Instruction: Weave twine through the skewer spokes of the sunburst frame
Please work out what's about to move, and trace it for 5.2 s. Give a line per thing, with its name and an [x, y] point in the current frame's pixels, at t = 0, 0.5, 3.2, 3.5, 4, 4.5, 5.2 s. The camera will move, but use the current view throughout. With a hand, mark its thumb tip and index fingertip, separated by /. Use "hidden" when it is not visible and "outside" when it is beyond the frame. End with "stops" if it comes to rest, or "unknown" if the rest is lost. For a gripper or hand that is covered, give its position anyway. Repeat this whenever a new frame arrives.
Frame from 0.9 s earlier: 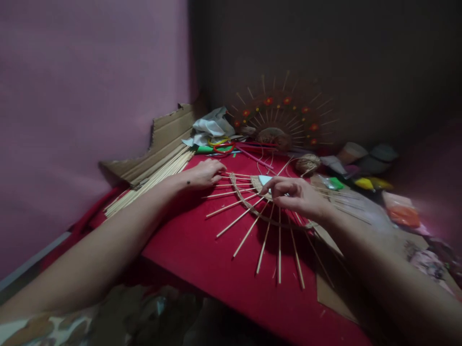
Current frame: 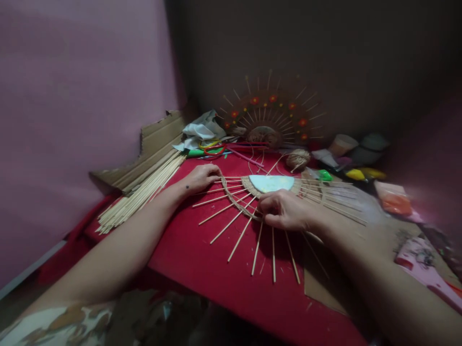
strand of jute twine: [259, 204] [258, 209] [270, 173] [243, 201] [242, 204] stops
left hand: [221, 179]/[223, 179] [227, 177]/[222, 178] [229, 181]/[228, 180] [227, 177]/[228, 175] [229, 186]/[230, 184] [231, 194]/[231, 193] [231, 195]/[231, 193]
right hand: [270, 218]/[271, 223] [266, 220]/[269, 226] outside [243, 208]/[245, 212] [246, 208]/[245, 209] [244, 205]/[245, 206] [240, 201]/[243, 202]

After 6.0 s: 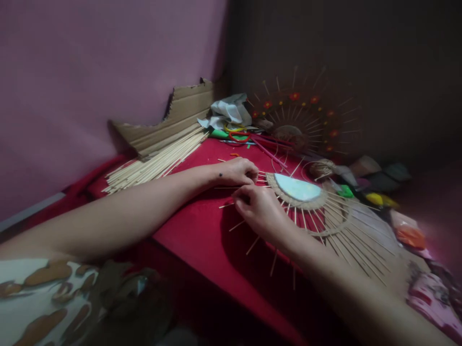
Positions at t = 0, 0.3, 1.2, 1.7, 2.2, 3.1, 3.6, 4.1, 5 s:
strand of jute twine: [239, 195] [236, 190] [242, 193] [276, 207] [274, 213] [273, 212] [276, 214] [273, 215] [265, 229]
left hand: [250, 185]/[252, 186] [251, 188]/[252, 187] [251, 186]/[252, 186] [251, 187]/[251, 186] [256, 169]/[254, 172] [245, 169]/[246, 167] [255, 172]/[254, 170] [263, 200]/[261, 204] [264, 207]/[263, 205]
right hand: [238, 200]/[231, 204] [225, 204]/[222, 207] [232, 213]/[238, 218] [278, 209]/[280, 212] [279, 218]/[275, 221] [282, 215]/[280, 221] [284, 216]/[283, 223] [283, 224]/[278, 226] [277, 239]/[274, 246]

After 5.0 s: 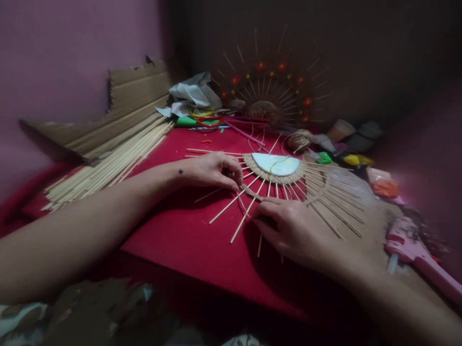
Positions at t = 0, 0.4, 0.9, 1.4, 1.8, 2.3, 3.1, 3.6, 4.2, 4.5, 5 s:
skewer sunburst frame with pale blue half-disc: [274, 181] [274, 181] [272, 182] [273, 181] [274, 179] [276, 176] [277, 176] [279, 176] [274, 169] [273, 171] [271, 173]
strand of jute twine: [245, 211] [237, 225] [235, 232] [269, 213] [274, 208] [282, 205] [300, 202] [299, 204] [283, 208] [282, 211] [278, 229]
left hand: [241, 189]/[241, 188] [239, 199]/[240, 201] [239, 200]/[237, 201] [239, 199]/[238, 199] [242, 188]/[245, 185] [244, 187]/[243, 189] [256, 187]/[253, 185] [275, 198]/[275, 200] [266, 185]/[263, 190] [265, 187]/[264, 192] [263, 189]/[264, 192]
right hand: [258, 219]/[256, 227] [247, 240]/[243, 249] [244, 281]/[251, 285] [296, 224]/[295, 234] [298, 208]/[300, 216] [309, 204]/[308, 210] [310, 208]/[307, 214] [308, 209]/[306, 216] [304, 217]/[302, 225] [302, 223]/[301, 233] [300, 261]/[301, 275]

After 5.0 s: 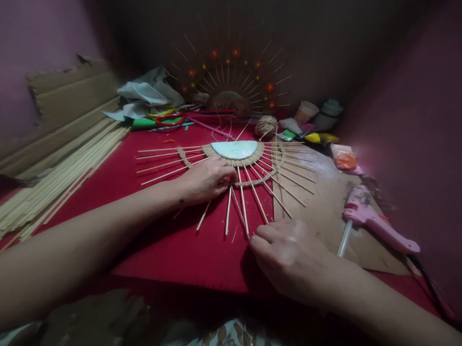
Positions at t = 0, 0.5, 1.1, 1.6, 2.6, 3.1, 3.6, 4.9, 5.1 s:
skewer sunburst frame with pale blue half-disc: [235, 165] [235, 165] [237, 163] [236, 163] [232, 162] [236, 162] [235, 164] [230, 153] [230, 159]
strand of jute twine: [243, 219] [270, 183] [272, 184] [274, 184] [285, 176] [281, 170] [281, 169] [301, 192] [302, 184]
left hand: [229, 182]/[231, 185] [227, 183]/[228, 187] [244, 183]/[245, 180] [245, 184]/[246, 186] [237, 184]/[238, 186] [250, 182]/[247, 182] [260, 184]/[259, 180] [244, 171]/[246, 175] [245, 177]/[244, 180]
right hand: [259, 245]/[262, 258] [284, 180]/[279, 186] [281, 185]/[276, 187] [284, 186]/[279, 188] [303, 175]/[299, 181] [286, 168]/[282, 172] [289, 169]/[284, 172] [320, 197]/[311, 204] [318, 184]/[308, 190]

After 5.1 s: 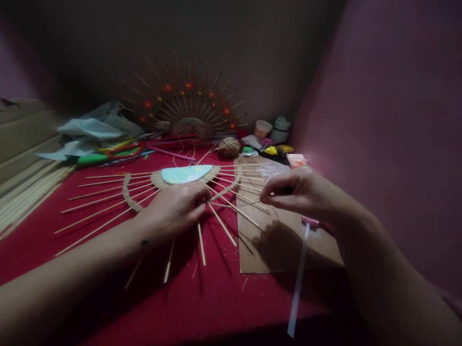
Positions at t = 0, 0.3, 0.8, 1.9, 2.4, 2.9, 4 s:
skewer sunburst frame with pale blue half-disc: [188, 186] [185, 195] [183, 198] [179, 202] [181, 208] [182, 208] [177, 206]
strand of jute twine: [256, 201] [241, 183] [234, 191] [247, 175] [236, 176] hidden [225, 207]
ball of jute twine: [229, 148] [229, 148] [229, 148] [229, 148] [221, 146] hidden [239, 144]
left hand: [204, 203]/[206, 205] [201, 216]/[201, 221] [216, 210]/[216, 204] [202, 220]/[203, 225] [197, 243]/[208, 237] [192, 249]/[208, 238] [209, 222]/[209, 226]
right hand: [269, 198]/[263, 206] [249, 180]/[246, 185] [240, 188]/[238, 193] [260, 171]/[255, 172] [232, 135]/[229, 141] unknown

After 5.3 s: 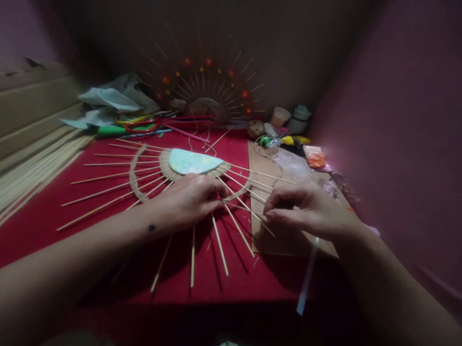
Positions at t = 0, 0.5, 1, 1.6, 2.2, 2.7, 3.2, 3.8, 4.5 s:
strand of jute twine: [260, 215] [266, 240] [277, 210] [260, 185] [260, 185] [280, 190] [285, 187] [272, 166] [262, 180]
left hand: [222, 202]/[225, 204] [223, 202]/[225, 204] [222, 205]/[225, 205] [220, 208]/[223, 209] [241, 200]/[241, 196] [243, 186]/[241, 181] [241, 186]/[241, 179] [243, 196]/[240, 190] [237, 189]/[241, 184]
right hand: [268, 215]/[267, 222] [283, 251]/[279, 253] [289, 205]/[289, 215] [267, 184]/[264, 187] [264, 185]/[262, 188] [291, 194]/[291, 200] [297, 192]/[295, 197] [276, 167]/[276, 170] [264, 185]/[259, 187]

